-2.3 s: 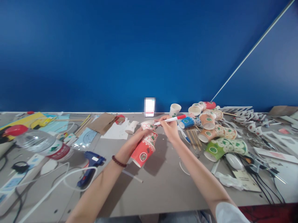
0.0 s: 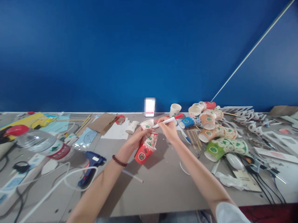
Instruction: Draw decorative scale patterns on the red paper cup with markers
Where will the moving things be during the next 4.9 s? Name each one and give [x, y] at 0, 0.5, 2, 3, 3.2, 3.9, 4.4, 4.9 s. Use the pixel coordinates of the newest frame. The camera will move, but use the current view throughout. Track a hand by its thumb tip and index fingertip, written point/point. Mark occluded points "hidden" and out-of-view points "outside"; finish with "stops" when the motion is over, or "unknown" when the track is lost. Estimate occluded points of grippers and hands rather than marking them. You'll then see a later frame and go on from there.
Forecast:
left hand: [153, 130]/[153, 127] [154, 130]/[154, 128] [150, 129]/[152, 129] [150, 129]/[154, 125] [150, 129]/[154, 125] [149, 129]/[153, 128] [150, 125]/[154, 123] [147, 125]/[153, 127]
right hand: [159, 124]/[158, 125] [159, 124]/[158, 124] [160, 122]/[159, 123] [161, 122]/[161, 123] [161, 122]/[161, 123] [161, 123]/[162, 124] [162, 120]/[162, 120] [158, 122]/[158, 122]

